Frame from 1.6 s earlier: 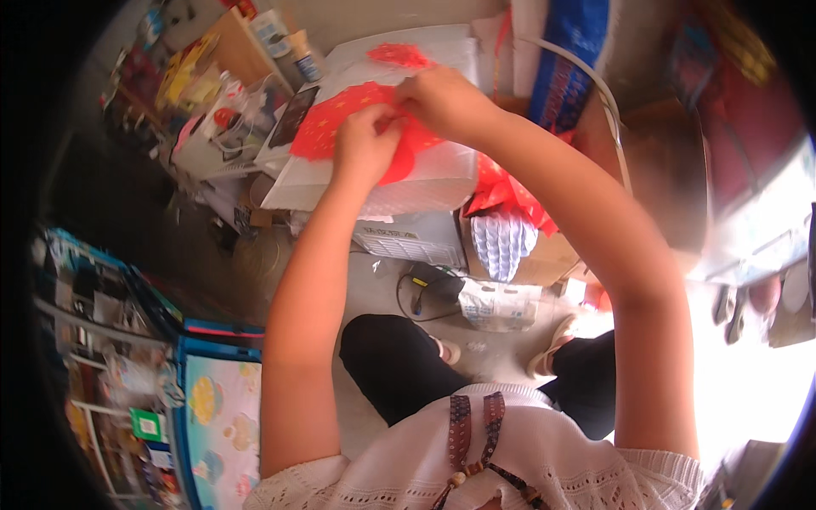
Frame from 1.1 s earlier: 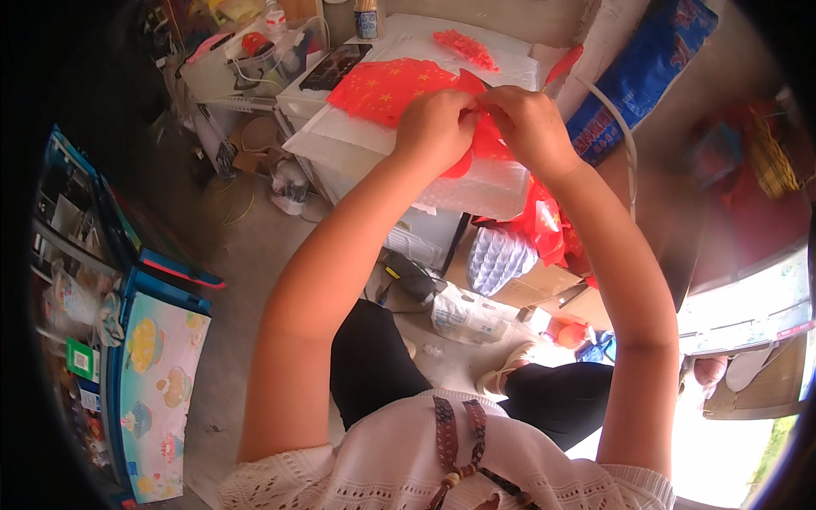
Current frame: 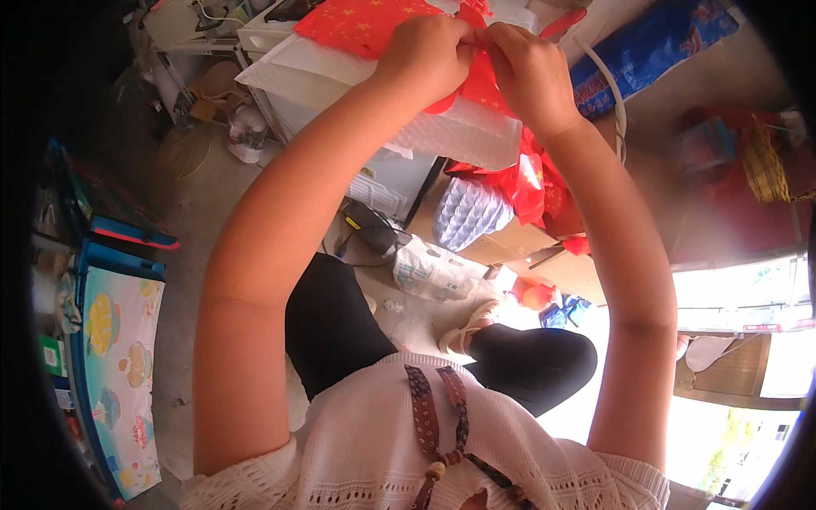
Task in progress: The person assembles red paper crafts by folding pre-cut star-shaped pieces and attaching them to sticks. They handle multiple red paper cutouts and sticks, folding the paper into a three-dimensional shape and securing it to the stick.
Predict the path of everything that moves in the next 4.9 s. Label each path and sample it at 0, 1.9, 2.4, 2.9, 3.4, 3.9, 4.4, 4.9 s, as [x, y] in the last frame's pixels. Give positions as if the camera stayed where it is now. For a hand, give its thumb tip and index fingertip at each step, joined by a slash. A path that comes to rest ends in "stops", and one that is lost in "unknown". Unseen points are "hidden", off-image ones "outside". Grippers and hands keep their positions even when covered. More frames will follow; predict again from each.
red paper pinwheel with yellow stars: [474, 66] [488, 69] [496, 79] [506, 84] [502, 73] [505, 61] [497, 49] [551, 93]
left hand: [471, 47]/[464, 40] [480, 56]/[473, 56] [471, 58]/[476, 59] [483, 47]/[477, 50] [485, 53]/[485, 52] [491, 41]/[490, 38] [474, 30]/[480, 20] [516, 65]/[534, 50]
right hand: [488, 41]/[481, 34] [513, 52]/[505, 45] [520, 58]/[519, 54] [519, 51]/[519, 50] [510, 40]/[503, 37] [520, 32]/[510, 24] [622, 67]/[578, 59] [577, 144]/[586, 123]

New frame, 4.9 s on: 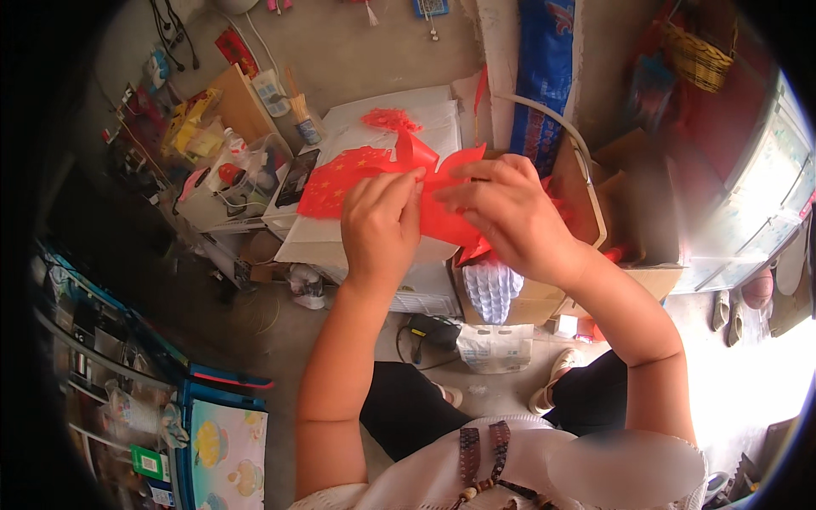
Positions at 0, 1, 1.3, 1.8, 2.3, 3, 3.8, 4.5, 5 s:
red paper pinwheel with yellow stars: [436, 194] [415, 181] [412, 178] [425, 186] [431, 179] [437, 174] [448, 184] [453, 186] [448, 180]
left hand: [413, 187]/[418, 169] [404, 163]/[401, 161] [401, 163]/[399, 162] [421, 179]/[418, 175] [427, 176]/[423, 173] [431, 171]/[429, 174] [426, 179]/[430, 177] [427, 172]/[430, 171] [431, 168]/[430, 171]
right hand: [470, 215]/[455, 204] [435, 157]/[430, 166] [432, 155]/[426, 160] [427, 165]/[424, 164] [428, 162]/[424, 160] [447, 157]/[427, 154] [445, 159]/[440, 161] [439, 160]/[438, 160] [439, 155]/[428, 151]

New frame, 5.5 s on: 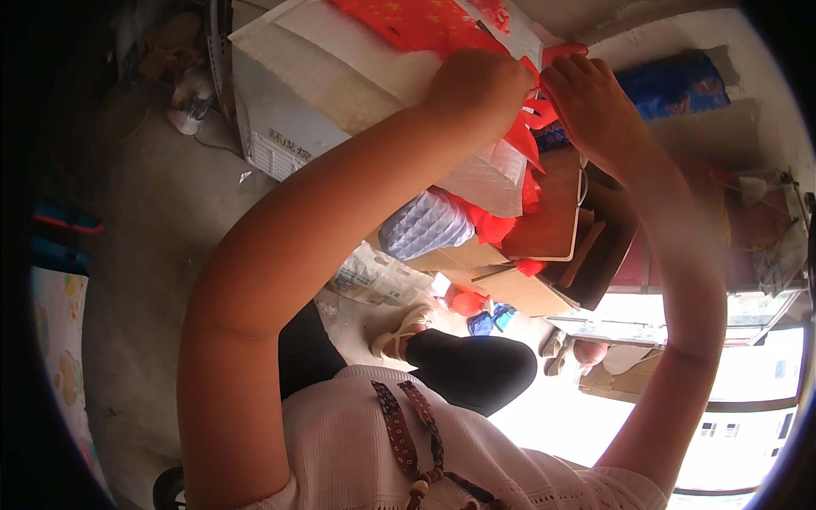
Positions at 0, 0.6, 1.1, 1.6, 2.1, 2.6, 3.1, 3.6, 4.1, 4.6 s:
red paper pinwheel with yellow stars: [530, 112] [528, 132] [530, 122] [493, 5] [413, 37] [359, 242] [369, 268] [356, 274] [344, 276] [336, 273]
small red plastic fastener: hidden hidden hidden hidden hidden [382, 282] [388, 306] [378, 310] [366, 312] [359, 307]
left hand: [525, 94]/[511, 89] [517, 97]/[523, 95] [529, 98]/[525, 91] outside outside [345, 236]/[368, 176] [342, 257]/[366, 235] [330, 264]/[361, 245] [313, 264]/[343, 246] [306, 263]/[337, 243]
right hand: [558, 99]/[547, 82] [561, 103]/[558, 96] [549, 101]/[555, 86] [623, 202]/[625, 197] [515, 285]/[520, 272] [497, 264]/[500, 260] [500, 259]/[502, 254] [499, 259]/[500, 254] [499, 265]/[502, 262] [491, 269]/[490, 264]

